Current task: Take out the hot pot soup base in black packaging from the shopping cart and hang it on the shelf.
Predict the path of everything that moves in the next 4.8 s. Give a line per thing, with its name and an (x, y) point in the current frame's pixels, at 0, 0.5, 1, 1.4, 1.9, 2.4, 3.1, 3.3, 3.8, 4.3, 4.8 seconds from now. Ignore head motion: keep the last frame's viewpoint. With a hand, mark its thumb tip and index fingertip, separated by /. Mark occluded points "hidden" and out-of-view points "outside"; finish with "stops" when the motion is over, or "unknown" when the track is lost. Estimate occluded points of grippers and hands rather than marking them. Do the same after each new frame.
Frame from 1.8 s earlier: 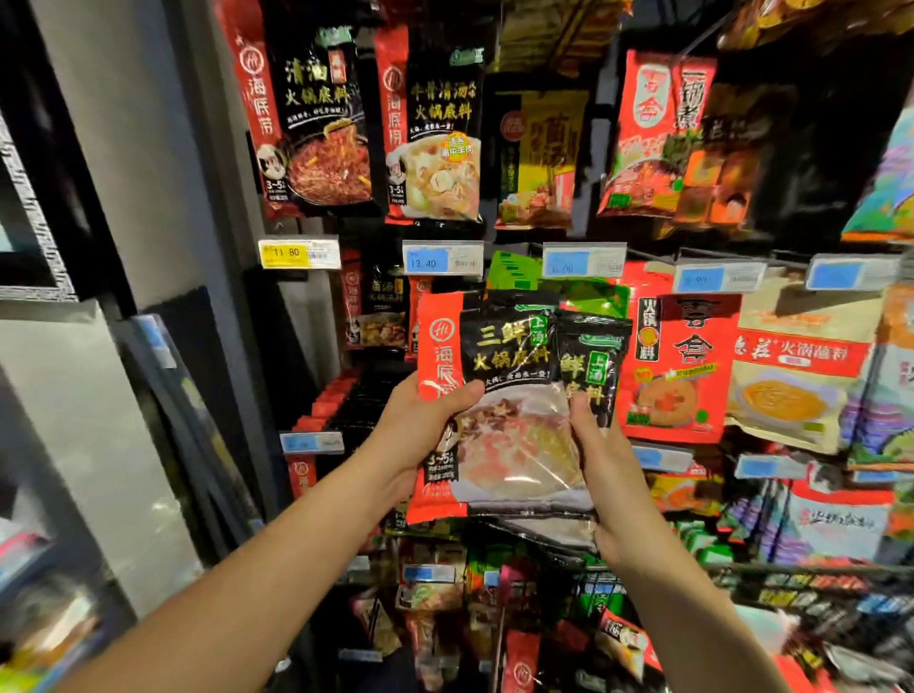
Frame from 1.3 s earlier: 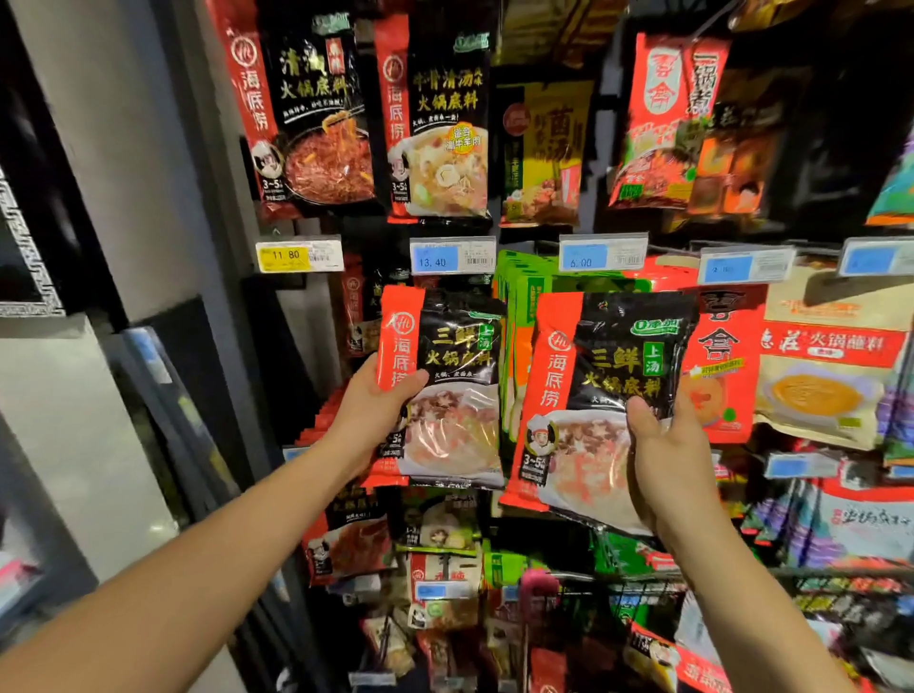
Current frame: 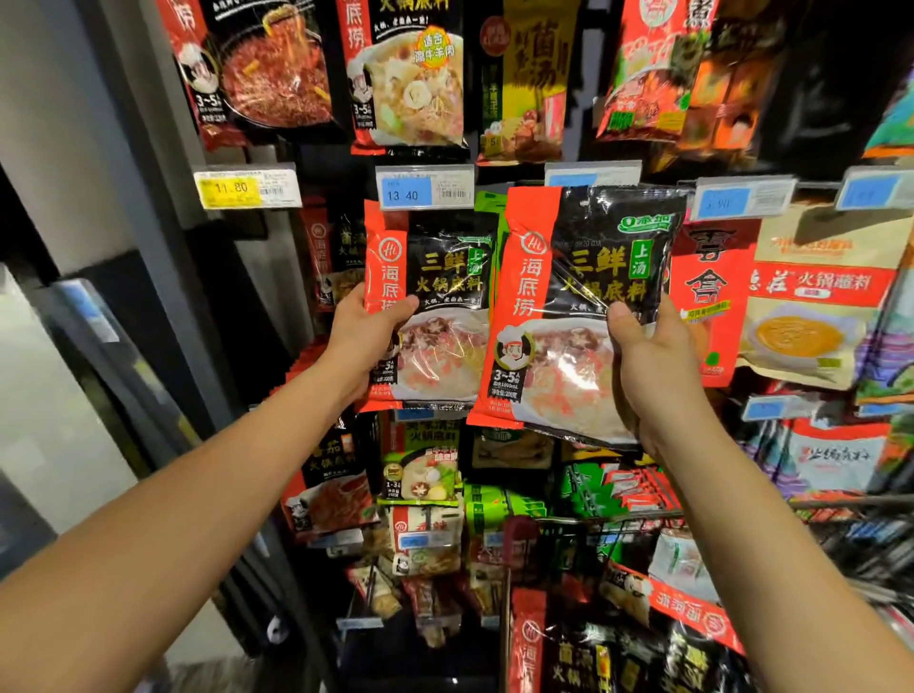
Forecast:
black and red three-delicacy soup base packet: (428, 309) (427, 299) (426, 315) (430, 305) (422, 305) (418, 281) (398, 232) hidden hidden hidden hidden
black and red three-delicacy soup base packet: (574, 314) (576, 314) (585, 321) (571, 312) (561, 312) (541, 315) (465, 359) (427, 330) (420, 312) (419, 307) (419, 300)
black and red three-delicacy soup base packet: hidden hidden hidden hidden hidden hidden (553, 358) (549, 358) (548, 341) (554, 336) (561, 333)
left hand: (414, 296)/(400, 290) (416, 291)/(402, 288) (414, 307)/(396, 294) (417, 299)/(397, 281) (410, 289)/(395, 280) (404, 283)/(375, 282) (444, 319)/(436, 308) (405, 289)/(397, 280) (391, 254)/(397, 264) stops
right hand: (620, 299)/(662, 284) (621, 300)/(660, 284) (625, 297)/(653, 284) (608, 287)/(633, 269) (603, 293)/(640, 269) (580, 294)/(621, 273) (564, 338)/(566, 326) (583, 327)/(583, 322) (587, 311)/(592, 308) (600, 302)/(607, 295) (610, 300)/(615, 296)

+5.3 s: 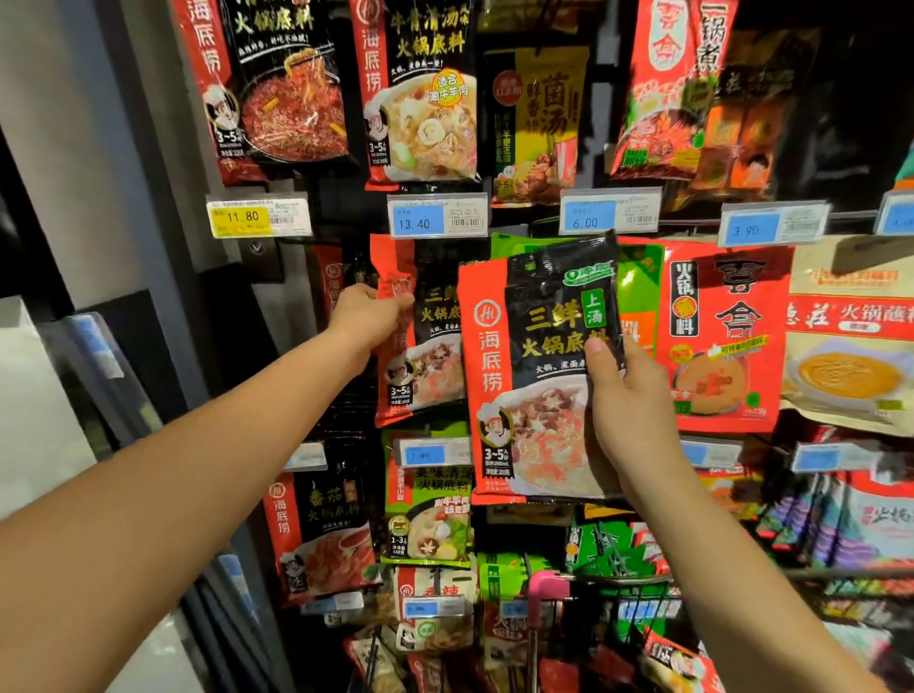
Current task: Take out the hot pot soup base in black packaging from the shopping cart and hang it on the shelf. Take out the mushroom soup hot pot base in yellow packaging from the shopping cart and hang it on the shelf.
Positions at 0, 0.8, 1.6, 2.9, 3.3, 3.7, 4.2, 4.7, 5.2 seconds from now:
black and red three-delicacy soup base packet: (546, 372) (425, 345) (435, 328) hidden hidden hidden hidden hidden hidden
left hand: (410, 294)/(395, 301) (407, 232)/(402, 188) (406, 244)/(401, 201) outside outside outside outside outside outside
right hand: (597, 338)/(593, 338) (479, 312)/(497, 310) (446, 340)/(486, 298) outside outside outside outside outside outside

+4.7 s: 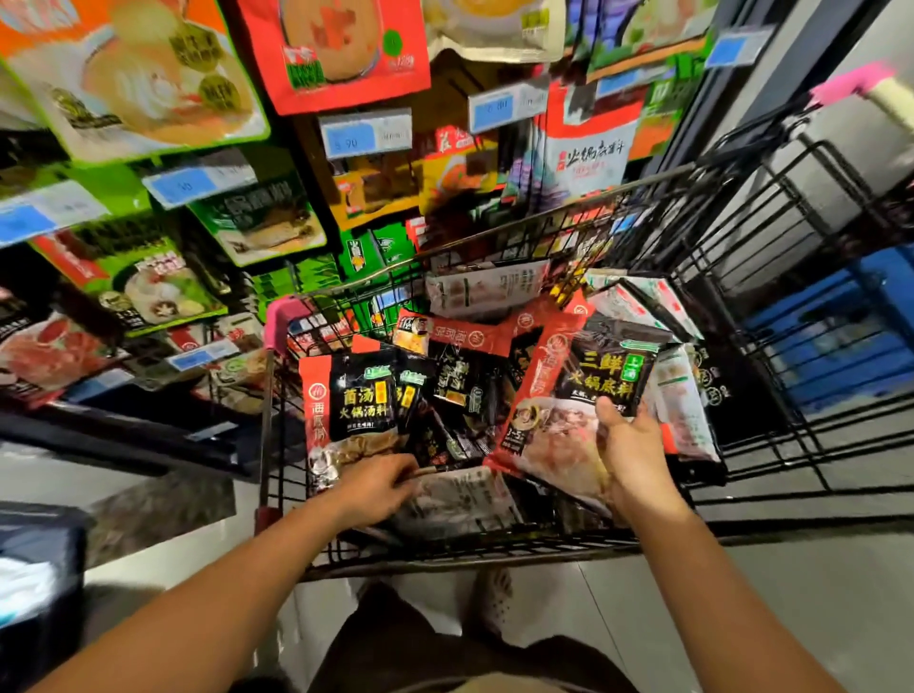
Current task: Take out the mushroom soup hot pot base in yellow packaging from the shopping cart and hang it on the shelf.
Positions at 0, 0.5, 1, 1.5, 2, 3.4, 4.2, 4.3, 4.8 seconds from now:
black and red three-delicacy soup base packet: (578, 407) (569, 414) (590, 426) (596, 424) (673, 377) (881, 407) (796, 389) (780, 379) hidden
black and red three-delicacy soup base packet: (457, 503) (464, 365) (506, 391) (502, 391) (614, 335) (798, 385) (751, 376) (745, 378) hidden
mushroom soup base packet with yellow label: (622, 469) (622, 469) (622, 469) (622, 469) (622, 469) (622, 469) (652, 353) (665, 354) (614, 365)
left hand: (422, 482)/(418, 480) (428, 385)/(429, 377) (497, 415)/(475, 372) (484, 386)/(474, 386) (573, 306)/(577, 313) (592, 458)/(577, 439) (606, 371)/(612, 352) (645, 384)/(641, 364) (594, 403)/(574, 360)
right hand: (596, 380)/(608, 381) (587, 383)/(605, 384) (605, 418)/(612, 414) (610, 408)/(635, 410) (673, 321)/(651, 335) (783, 405)/(828, 395) (715, 393)/(739, 388) (708, 383)/(727, 379) (601, 394)/(611, 382)

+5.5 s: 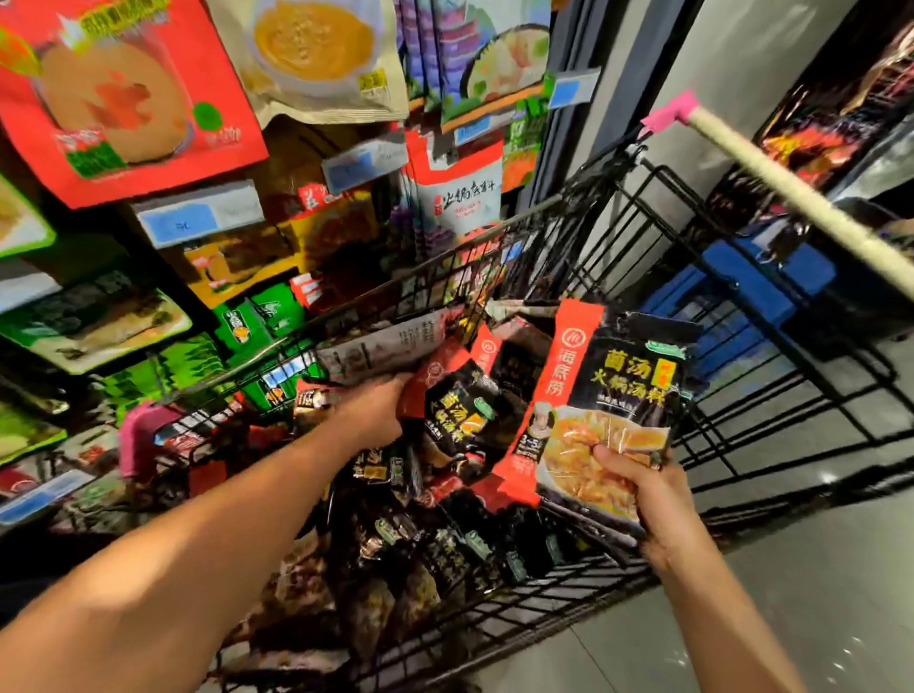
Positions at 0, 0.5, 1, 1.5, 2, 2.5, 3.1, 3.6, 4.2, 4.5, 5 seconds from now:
mushroom soup base packet with yellow label: (600, 414) (572, 413) (531, 409) hidden hidden hidden hidden hidden hidden hidden hidden
mushroom soup base packet with yellow label: (364, 436) (396, 400) (444, 416) (452, 443) (379, 452) (355, 472) (362, 455) (388, 449) (269, 441) (14, 498) outside
mushroom soup base packet with yellow label: (253, 521) (253, 521) (253, 521) (253, 521) (253, 521) (253, 521) (260, 527) (276, 538) (15, 580) outside outside
left hand: (409, 421)/(412, 377) (402, 347)/(398, 332) (422, 336)/(427, 352) (428, 360)/(421, 370) (365, 451)/(361, 451) (323, 478)/(320, 462) (262, 540)/(223, 500) (296, 527)/(263, 527) outside outside outside
right hand: (586, 452)/(609, 431) (568, 458)/(595, 429) (503, 460)/(541, 394) (487, 448)/(473, 448) (400, 467)/(411, 447) (369, 503)/(382, 453) (373, 516)/(367, 498) (384, 480)/(433, 465) (268, 483)/(297, 432) (44, 532)/(49, 520) outside

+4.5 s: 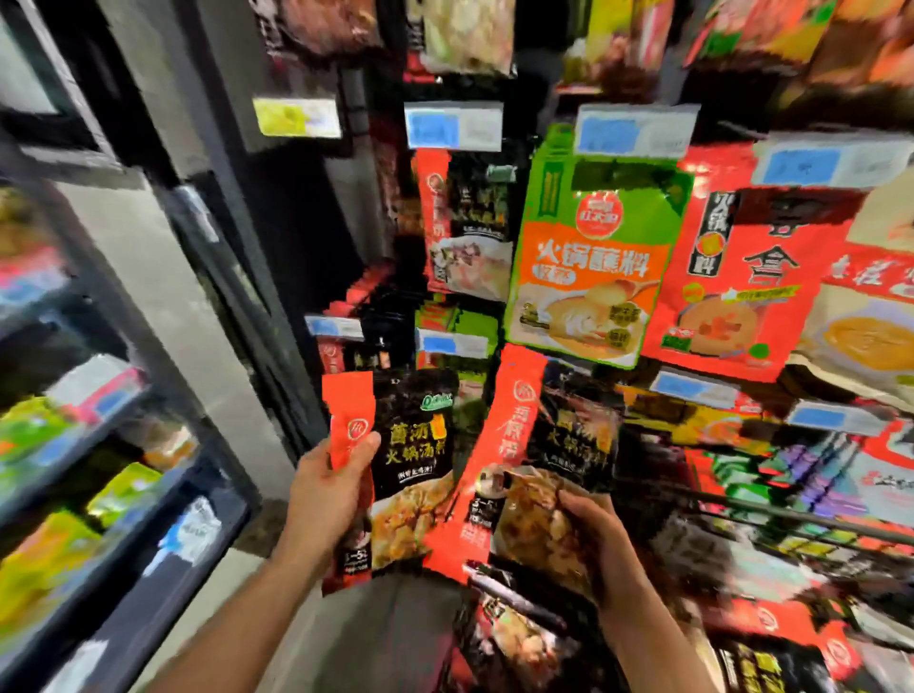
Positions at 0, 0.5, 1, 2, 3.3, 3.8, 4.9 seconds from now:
mushroom soup base packet with yellow label: (531, 472) (462, 403) (428, 339) (473, 267) (478, 255) (477, 249) (478, 259)
mushroom soup base packet with yellow label: (388, 474) (322, 395) (314, 253) (338, 220) (334, 234) stops
left hand: (375, 431)/(378, 452) (294, 351)/(309, 363) (287, 202)/(303, 211) (296, 178)/(314, 186) (305, 195)/(323, 200) (308, 189)/(325, 202) (296, 160)/(302, 186)
right hand: (548, 503)/(548, 498) (450, 426)/(479, 426) (439, 363)/(409, 345) (480, 284)/(489, 297) (488, 271)/(497, 273) (488, 271)/(479, 274) (483, 286)/(498, 274)

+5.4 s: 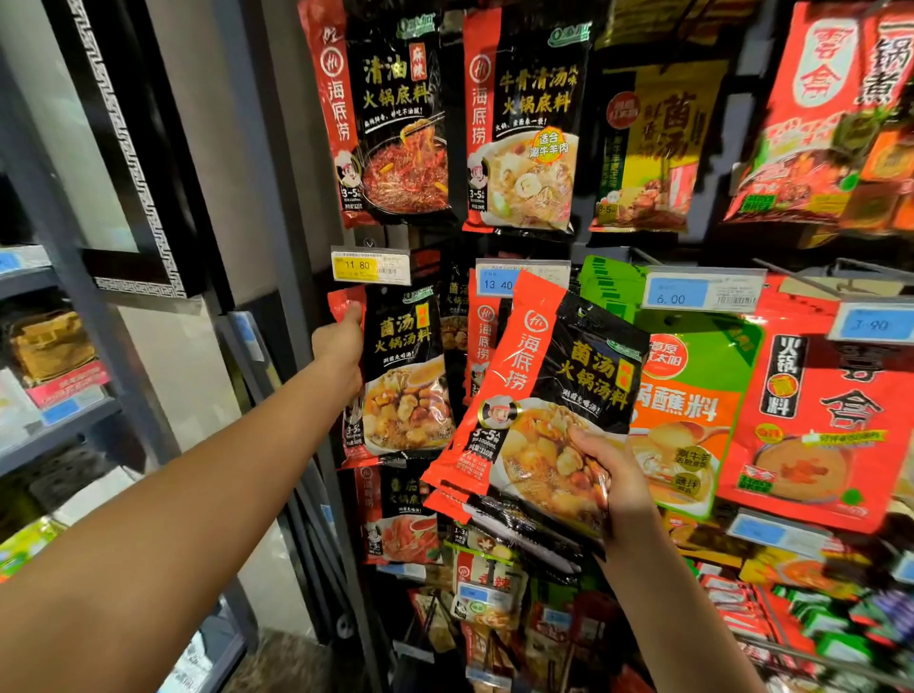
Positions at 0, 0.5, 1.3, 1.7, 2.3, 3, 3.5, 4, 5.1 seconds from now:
mushroom soup base packet with yellow label: (546, 407) (551, 417) (562, 422) (560, 416) (549, 410) (552, 418) (547, 426) (540, 422) (514, 434)
mushroom soup base packet with yellow label: (396, 372) (395, 373) (414, 357) (417, 351) (416, 362) (405, 360) (402, 353) (404, 349) (422, 344)
left hand: (363, 303)/(367, 323) (355, 308)/(365, 312) (360, 291)/(359, 305) (365, 296)/(363, 301) (367, 312)/(369, 319) (353, 307)/(359, 314) (347, 294)/(353, 299) (354, 284)/(356, 288) (515, 416)/(471, 395)
right hand: (563, 444)/(572, 420) (567, 447)/(562, 427) (593, 455)/(560, 438) (590, 444)/(564, 434) (581, 445)/(556, 423) (575, 454)/(550, 431) (572, 461)/(548, 430) (559, 447)/(546, 439) (527, 460)/(551, 424)

